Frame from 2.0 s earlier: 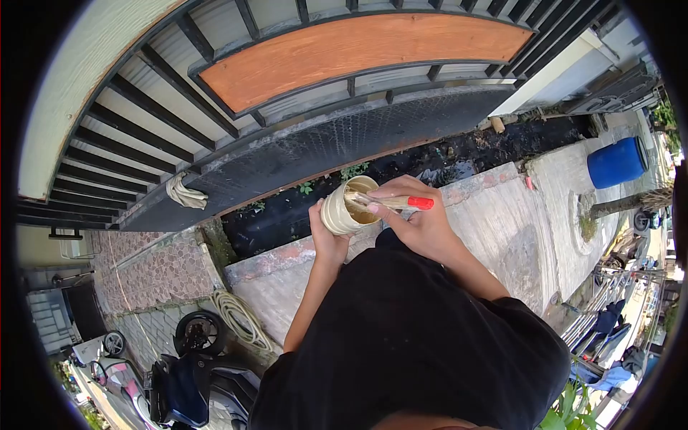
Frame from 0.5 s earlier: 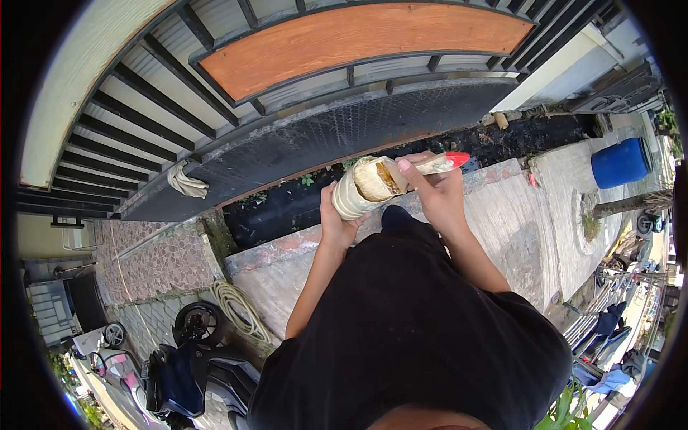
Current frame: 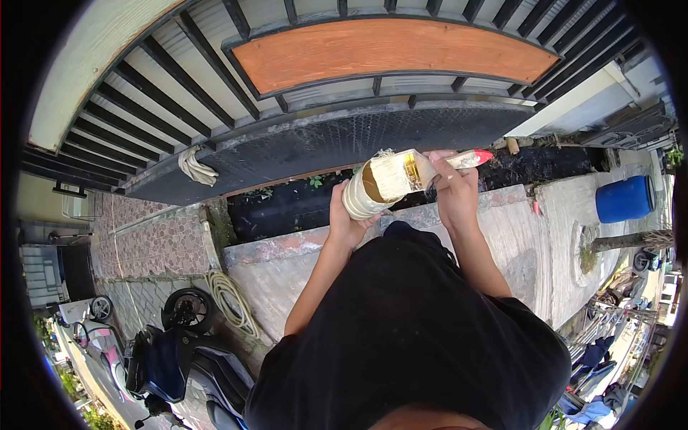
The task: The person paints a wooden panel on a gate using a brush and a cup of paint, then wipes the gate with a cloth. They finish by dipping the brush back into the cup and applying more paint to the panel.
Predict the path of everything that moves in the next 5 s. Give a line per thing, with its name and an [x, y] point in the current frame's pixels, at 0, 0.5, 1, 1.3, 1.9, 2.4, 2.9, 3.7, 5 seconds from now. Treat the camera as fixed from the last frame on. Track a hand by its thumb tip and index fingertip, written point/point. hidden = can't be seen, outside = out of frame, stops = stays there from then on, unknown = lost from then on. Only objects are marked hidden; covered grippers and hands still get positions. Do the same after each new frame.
cream plastic paint cup: [371, 187] [384, 175] [385, 166] [385, 169] [396, 164] [401, 162] [399, 165] [380, 162] [281, 178]
paintbrush with red-tipped handle: [428, 167] [429, 154] [440, 148] [419, 158] [431, 162] [439, 151] [446, 142] [423, 130] [296, 66]
left hand: [342, 181]/[366, 177] [360, 166]/[383, 165] [355, 159]/[378, 158] [356, 159]/[380, 155] [361, 155]/[381, 149] [369, 152]/[387, 149] [369, 155]/[391, 154] [355, 157]/[378, 154] [259, 183]/[280, 171]
right hand: [436, 158]/[429, 155] [443, 143]/[432, 140] [436, 145]/[436, 141] [412, 163]/[413, 151] [424, 160]/[424, 145] unknown

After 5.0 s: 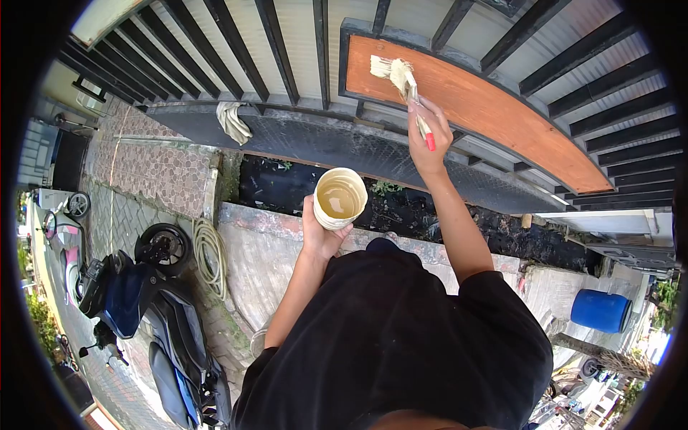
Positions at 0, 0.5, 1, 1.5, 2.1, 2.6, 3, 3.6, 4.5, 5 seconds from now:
cream plastic paint cup: [339, 198] [346, 196] [359, 196] [351, 195] [353, 189] [333, 191] [340, 193] [394, 193] [382, 191] [383, 195]
paintbrush with red-tipped handle: [413, 97] [394, 91] [495, 139] [501, 131] [538, 159] [397, 98] [435, 111] [568, 181] [519, 141] [576, 173]
left hand: [314, 192]/[340, 190] [317, 190]/[347, 185] [335, 187]/[364, 187] [336, 187]/[362, 186] [337, 179]/[363, 179] [319, 183]/[349, 181] [324, 185]/[352, 181] [386, 184]/[408, 186] [374, 179]/[398, 182] [376, 184]/[399, 186]
right hand: [413, 110]/[413, 101] [392, 102]/[394, 93] [491, 145]/[495, 139] [489, 133]/[496, 126] [527, 160]/[533, 155] [385, 110]/[389, 98] [430, 120]/[433, 111] [564, 180]/[568, 178] [509, 142]/[515, 137] [569, 174]/[572, 171]

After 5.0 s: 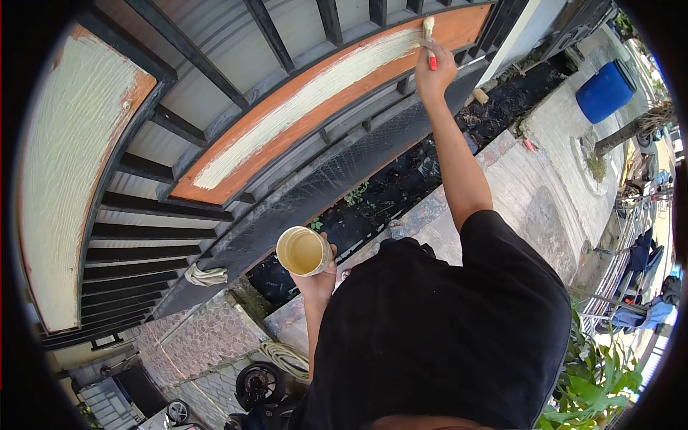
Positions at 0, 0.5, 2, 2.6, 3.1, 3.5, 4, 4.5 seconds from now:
cream plastic paint cup: [303, 252] [310, 247] [311, 246] [312, 249] [314, 243] [309, 248] [324, 227] [320, 231]
paintbrush with red-tipped handle: [430, 42] [438, 48] [440, 52] [437, 63] [415, 80] [461, 57] [413, 84] [433, 53]
left hand: [291, 250]/[308, 233] [296, 244]/[314, 227] [296, 243]/[315, 227] [297, 246]/[317, 229] [303, 236]/[322, 222] [297, 245]/[315, 228] [312, 220]/[334, 208] [310, 225]/[330, 212]
right hand: [426, 50]/[425, 45] [430, 51]/[432, 48] [431, 59]/[431, 54] [434, 65]/[435, 61] [413, 85]/[416, 83] [471, 62]/[465, 61] [427, 82]/[422, 86] [440, 50]/[434, 52]

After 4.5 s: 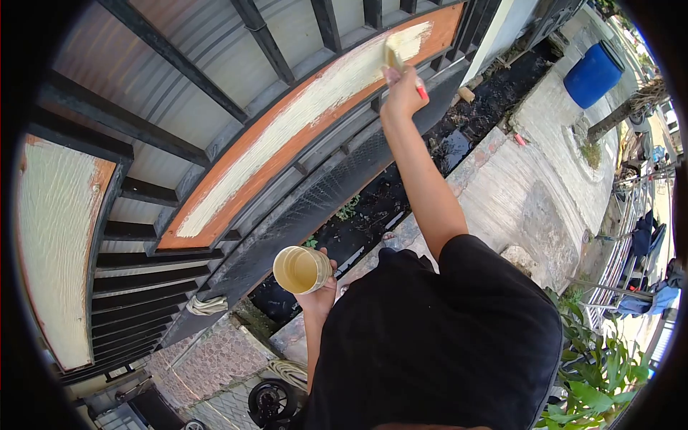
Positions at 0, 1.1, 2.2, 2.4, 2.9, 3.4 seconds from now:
cream plastic paint cup: [301, 270] [339, 229] [340, 232] [341, 237] [352, 226] [349, 229]
paintbrush with red-tipped handle: [401, 69] [462, 45] [398, 83] [459, 46] [401, 109] [422, 127]
left hand: [291, 265]/[309, 250] [328, 223]/[348, 209] [331, 226]/[351, 210] [333, 231]/[350, 216] [343, 220]/[362, 206] [333, 226]/[355, 211]
right hand: [408, 65]/[402, 68] [471, 45]/[468, 49] [410, 79]/[405, 83] [464, 46]/[460, 47] [418, 95]/[406, 108] [445, 116]/[430, 128]

